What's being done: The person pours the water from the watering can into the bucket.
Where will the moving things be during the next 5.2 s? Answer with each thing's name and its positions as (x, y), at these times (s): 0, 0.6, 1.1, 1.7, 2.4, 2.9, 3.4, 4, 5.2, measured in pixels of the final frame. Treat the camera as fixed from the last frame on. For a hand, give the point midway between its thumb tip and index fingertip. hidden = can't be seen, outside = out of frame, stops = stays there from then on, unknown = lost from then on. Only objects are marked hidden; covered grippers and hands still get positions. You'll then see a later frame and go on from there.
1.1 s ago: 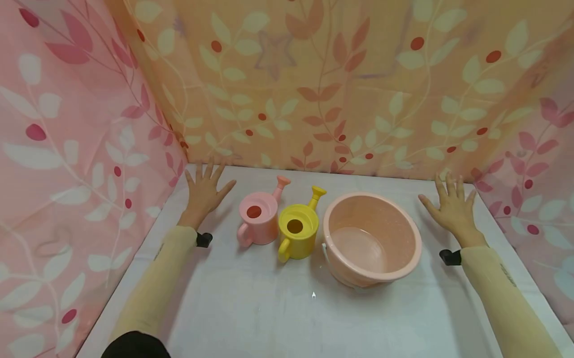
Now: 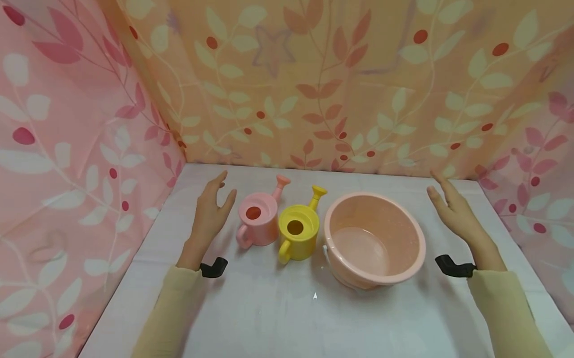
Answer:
yellow watering can: (298, 232) (298, 232) (298, 232) (298, 232) (297, 230) (298, 231) (298, 230) (294, 230) (286, 227)
left hand: (229, 182) (243, 201) (259, 220) (277, 241) (286, 249) (287, 247) (288, 247) (282, 242) (263, 235)
right hand: (432, 179) (411, 187) (391, 196) (382, 200) stops

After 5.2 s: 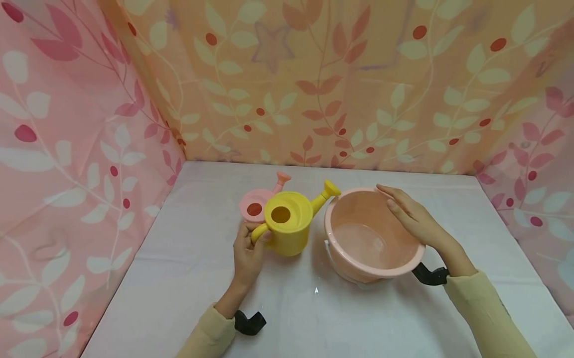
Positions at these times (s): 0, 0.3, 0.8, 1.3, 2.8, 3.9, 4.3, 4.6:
yellow watering can: (288, 223) (284, 226) (286, 235) (288, 237) (288, 232) stops

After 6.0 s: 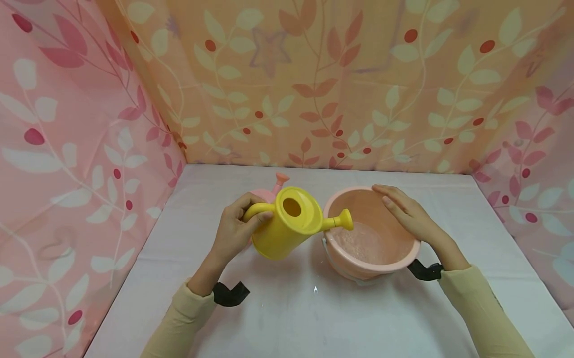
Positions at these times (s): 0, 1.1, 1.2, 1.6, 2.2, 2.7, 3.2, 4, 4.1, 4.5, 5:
left hand: (267, 213) (271, 207) (272, 206) (273, 206) (275, 206) (274, 205) (275, 205) (277, 204) stops

